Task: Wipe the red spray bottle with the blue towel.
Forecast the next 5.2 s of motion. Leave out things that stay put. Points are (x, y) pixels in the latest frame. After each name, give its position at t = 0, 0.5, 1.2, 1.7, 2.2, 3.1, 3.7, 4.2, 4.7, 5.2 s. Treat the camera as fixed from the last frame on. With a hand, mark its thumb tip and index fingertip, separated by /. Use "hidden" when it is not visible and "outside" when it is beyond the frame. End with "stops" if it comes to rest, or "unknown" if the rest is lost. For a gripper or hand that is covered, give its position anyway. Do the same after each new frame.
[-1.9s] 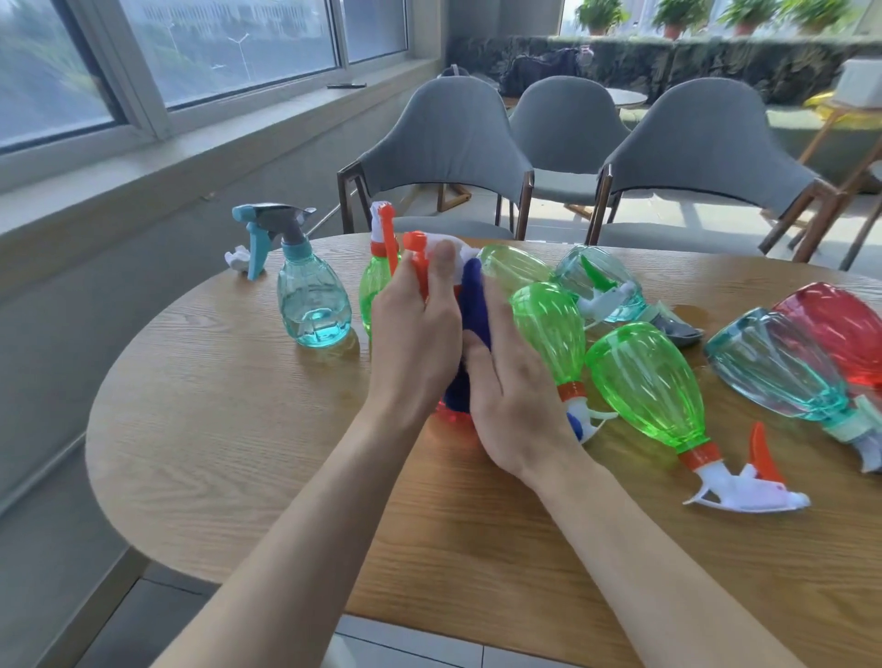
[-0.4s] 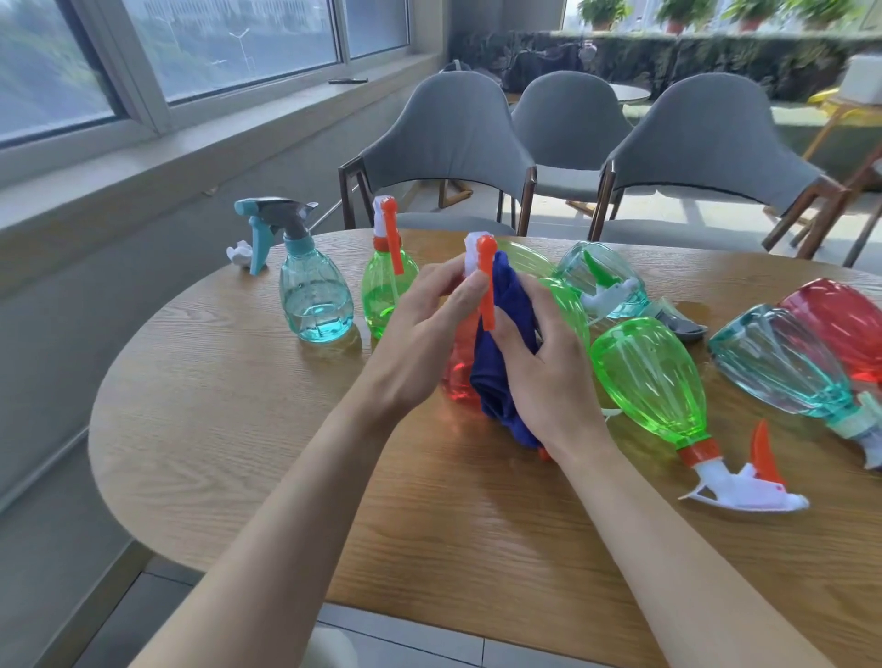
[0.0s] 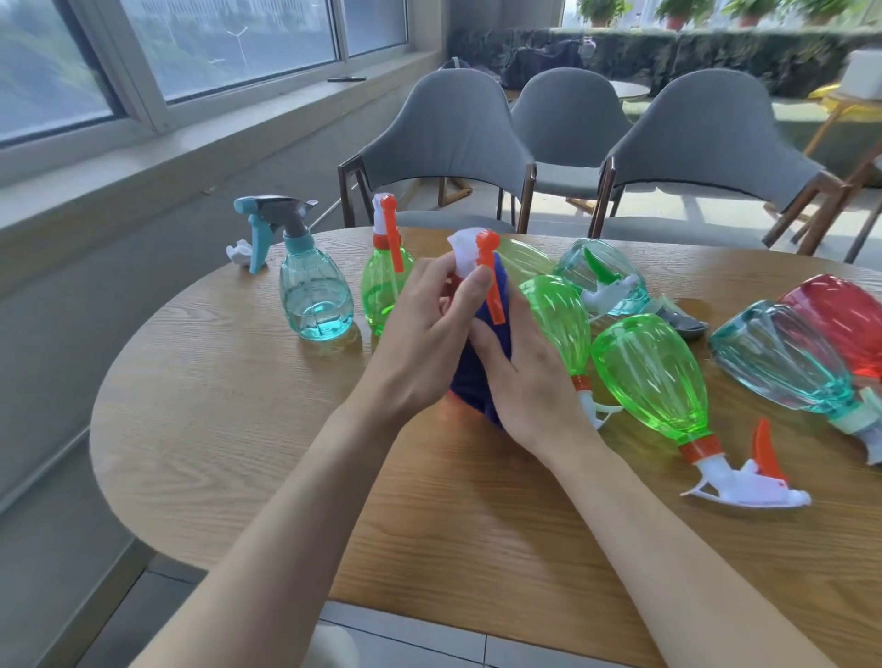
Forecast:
red spray bottle: (466, 337) (466, 335) (439, 322) (438, 326) (445, 328) (438, 310) (437, 311) (439, 312) (443, 299) (453, 307)
blue towel: (480, 351) (490, 362) (465, 349) (451, 346) (480, 368) (484, 366) (491, 374) (500, 377) (465, 325) (485, 353)
left hand: (478, 266)/(493, 280) (486, 263)/(484, 290) (447, 237)/(459, 288) (463, 242)/(461, 284) (453, 249)/(459, 296) (400, 217)/(440, 251) (384, 216)/(427, 255) (377, 220)/(429, 242) (428, 201)/(466, 260) (472, 209)/(480, 273)
right hand: (473, 318)/(489, 266) (479, 307)/(478, 282) (438, 353)/(464, 284) (443, 361)/(470, 287) (471, 293)/(458, 303) (464, 303)/(460, 312) (464, 301)/(461, 319) (465, 306)/(462, 319) (434, 337)/(467, 264) (437, 314)/(469, 292)

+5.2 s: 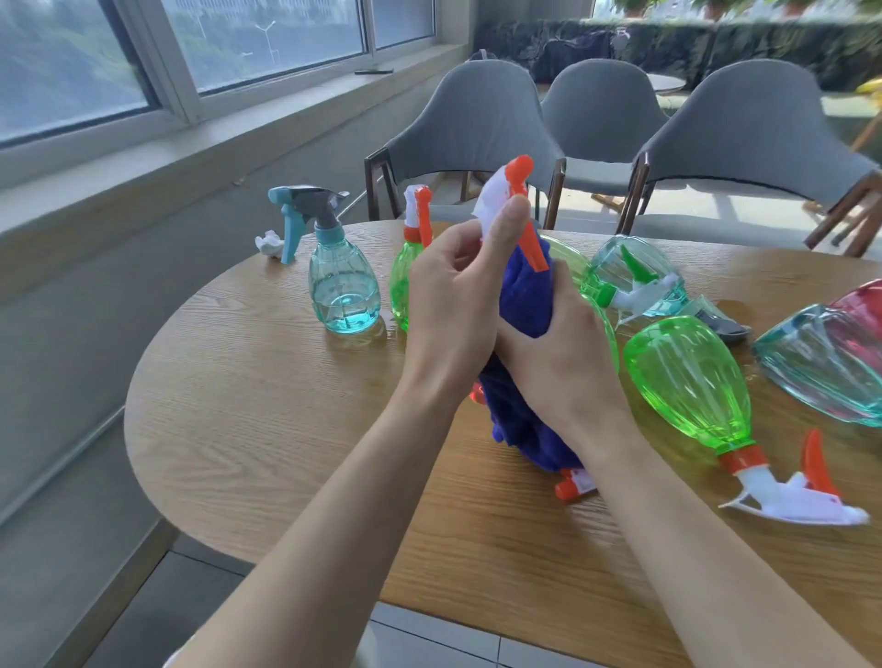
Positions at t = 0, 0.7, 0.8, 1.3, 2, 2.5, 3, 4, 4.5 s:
red spray bottle: (489, 303) (472, 337) (465, 330) (472, 329) (479, 329) (472, 334) (467, 329) (483, 326) (479, 316)
blue towel: (521, 351) (519, 379) (498, 371) (498, 357) (499, 354) (495, 358) (485, 349) (534, 387) (511, 372)
green spray bottle: (605, 344) (605, 344) (605, 344) (605, 344) (605, 344) (605, 344) (605, 344) (650, 365) (647, 369)
left hand: (514, 201)/(517, 269) (478, 233)/(490, 247) (459, 225)/(466, 241) (476, 231)/(475, 249) (480, 239)/(476, 259) (475, 236)/(476, 259) (445, 232)/(449, 257) (480, 267)/(487, 275) (479, 258)/(497, 259)
right hand: (472, 309)/(506, 287) (495, 297)/(490, 313) (470, 306)/(470, 312) (506, 283)/(497, 272) (507, 285)/(500, 281) (496, 287)/(498, 287) (460, 333)/(482, 323) (509, 296)/(497, 337) (490, 309)/(489, 295)

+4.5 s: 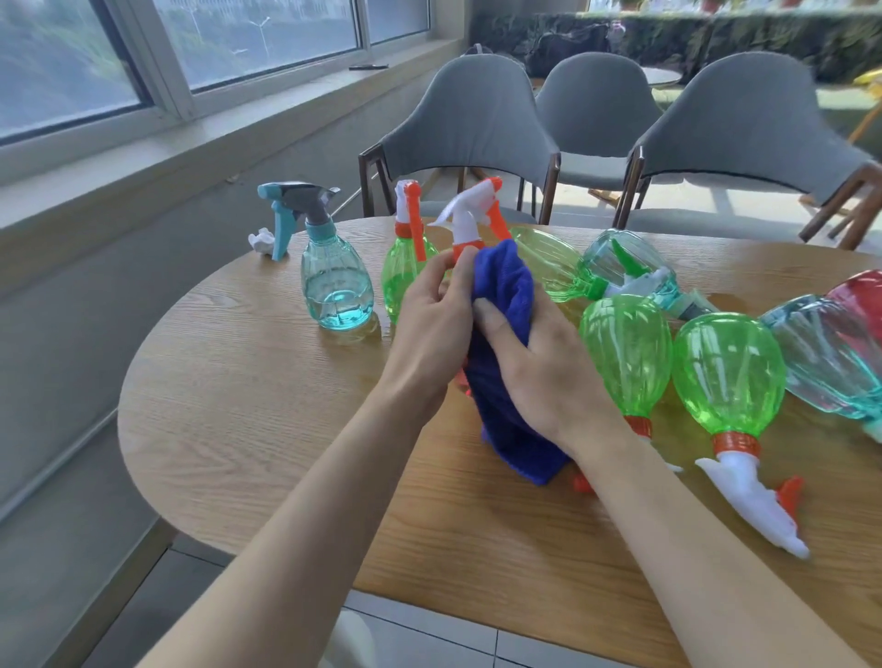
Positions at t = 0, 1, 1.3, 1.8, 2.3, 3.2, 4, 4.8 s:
red spray bottle: (470, 310) (485, 297) (478, 280) (472, 269) (482, 289) (469, 270) (452, 274) (449, 284)
blue towel: (502, 365) (518, 355) (527, 355) (527, 358) (542, 383) (491, 305) (484, 302) (502, 376)
left hand: (469, 252)/(487, 253) (488, 242)/(509, 239) (451, 235)/(463, 232) (435, 227)/(461, 232) (444, 226)/(464, 232) (455, 220)/(454, 225) (421, 230)/(434, 246) (375, 225)/(405, 230)
right hand: (480, 303)/(479, 289) (501, 281)/(496, 265) (523, 275)/(510, 303) (512, 280)/(509, 288) (548, 280)/(504, 304) (501, 289)/(517, 228) (465, 317)/(490, 249) (510, 282)/(481, 299)

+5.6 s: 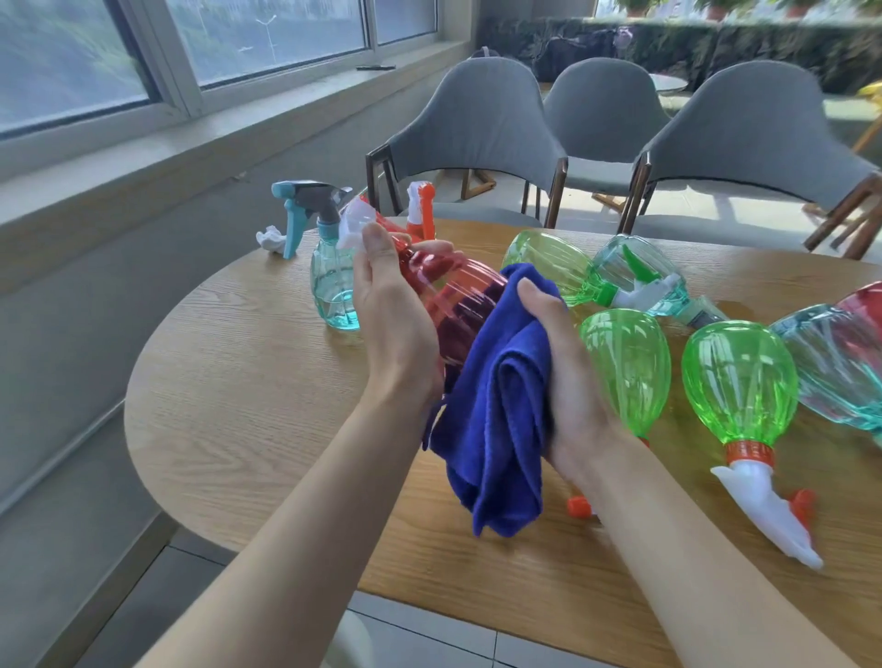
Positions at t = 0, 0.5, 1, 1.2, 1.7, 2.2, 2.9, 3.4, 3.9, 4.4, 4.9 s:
red spray bottle: (448, 292) (446, 287) (447, 289) (442, 288) (466, 293) (488, 309) (485, 316) (494, 333) (495, 331) (460, 312) (475, 323)
blue towel: (499, 402) (495, 401) (493, 401) (495, 383) (511, 381) (524, 393) (530, 379) (539, 396) (524, 387) (496, 359) (508, 353)
left hand: (371, 226)/(417, 234) (365, 229)/(406, 233) (364, 228)/(418, 240) (376, 225)/(429, 245) (452, 214)/(490, 260) (463, 218)/(494, 267) (452, 215)/(484, 254) (476, 219)/(488, 280) (473, 229)/(472, 308) (437, 220)/(464, 258) (495, 259)/(501, 267)
right hand: (507, 292)/(479, 331) (509, 289)/(477, 338) (502, 293)/(478, 332) (476, 308)/(480, 325) (493, 284)/(487, 339) (521, 285)/(495, 298) (526, 280)/(508, 309) (517, 290)/(528, 328) (531, 286)/(527, 334) (488, 319)/(496, 293) (457, 332)/(497, 301)

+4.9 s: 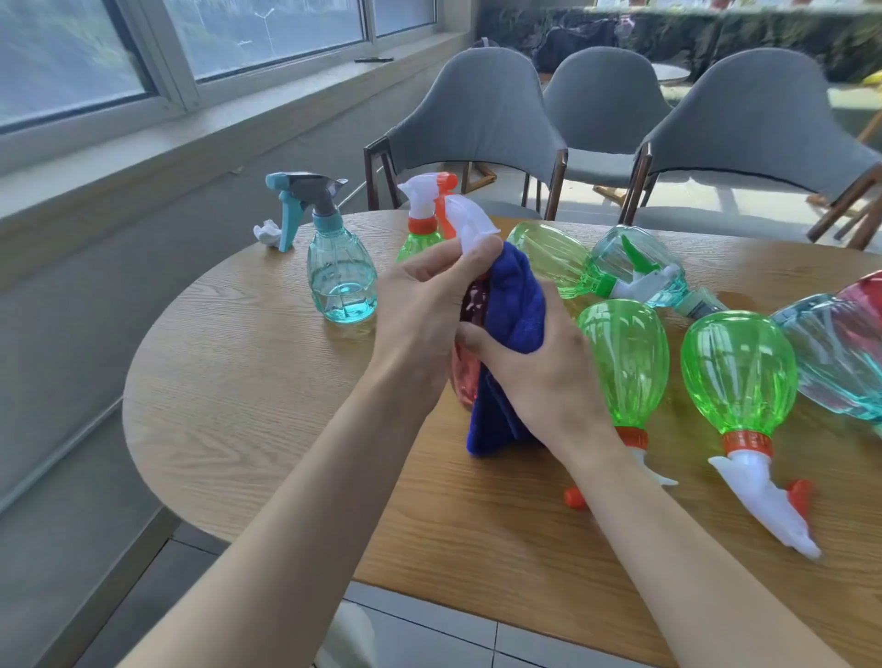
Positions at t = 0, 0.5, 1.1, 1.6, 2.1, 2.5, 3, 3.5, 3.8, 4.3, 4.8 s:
red spray bottle: (471, 314) (479, 357) (452, 338) (491, 324) (484, 322) (480, 325) (494, 320) (511, 317) (510, 319) (510, 317) (501, 320)
blue towel: (504, 344) (531, 374) (477, 359) (519, 359) (518, 357) (519, 354) (517, 334) (538, 335) (534, 337) (533, 363) (517, 349)
left hand: (492, 250)/(498, 258) (510, 258)/(527, 293) (467, 249)/(484, 258) (499, 255)/(513, 254) (496, 265)/(462, 253) (484, 231)/(503, 231) (483, 228)/(519, 229) (504, 229)/(528, 224) (500, 229)/(523, 229) (492, 224)/(523, 227) (479, 229)/(514, 230)
right hand: (453, 324)/(494, 293) (505, 312)/(504, 303) (475, 317)/(467, 300) (524, 288)/(528, 282) (519, 291)/(524, 278) (512, 294)/(519, 272) (526, 261)/(532, 257) (553, 252)/(555, 242) (543, 262)/(559, 266) (540, 293)/(555, 297) (529, 304)/(543, 299)

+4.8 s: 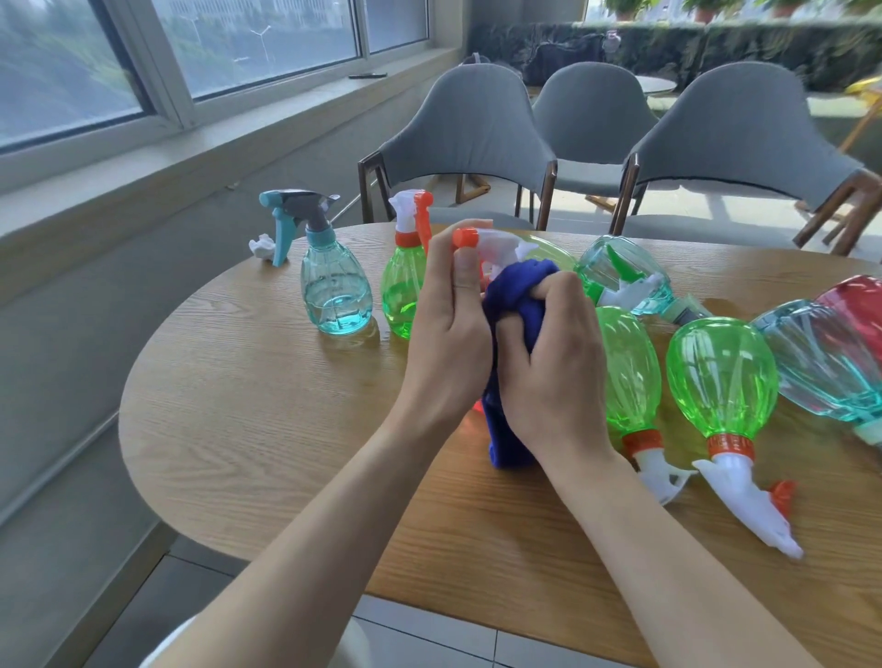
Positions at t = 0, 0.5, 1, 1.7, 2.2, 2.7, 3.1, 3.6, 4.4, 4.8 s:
red spray bottle: (488, 331) (469, 333) (485, 334) (478, 336) (484, 337) (492, 329) (482, 329) (475, 326) (453, 299) (452, 304)
blue towel: (504, 358) (505, 381) (496, 382) (492, 384) (497, 383) (499, 377) (498, 381) (499, 395) (487, 384) (489, 378)
left hand: (465, 244)/(498, 244) (443, 237)/(486, 245) (446, 243)/(479, 266) (439, 247)/(466, 275) (448, 242)/(465, 280) (472, 255)/(492, 257) (466, 251)/(477, 269) (459, 255)/(469, 274) (455, 243)/(472, 267) (450, 251)/(462, 268)
right hand: (514, 314)/(528, 310) (488, 312)/(489, 294) (469, 319)/(517, 302) (493, 296)/(515, 301) (490, 291)/(495, 299) (496, 287)/(512, 284) (513, 289)/(525, 302) (507, 307)/(491, 304) (456, 323)/(484, 275) (499, 291)/(484, 277)

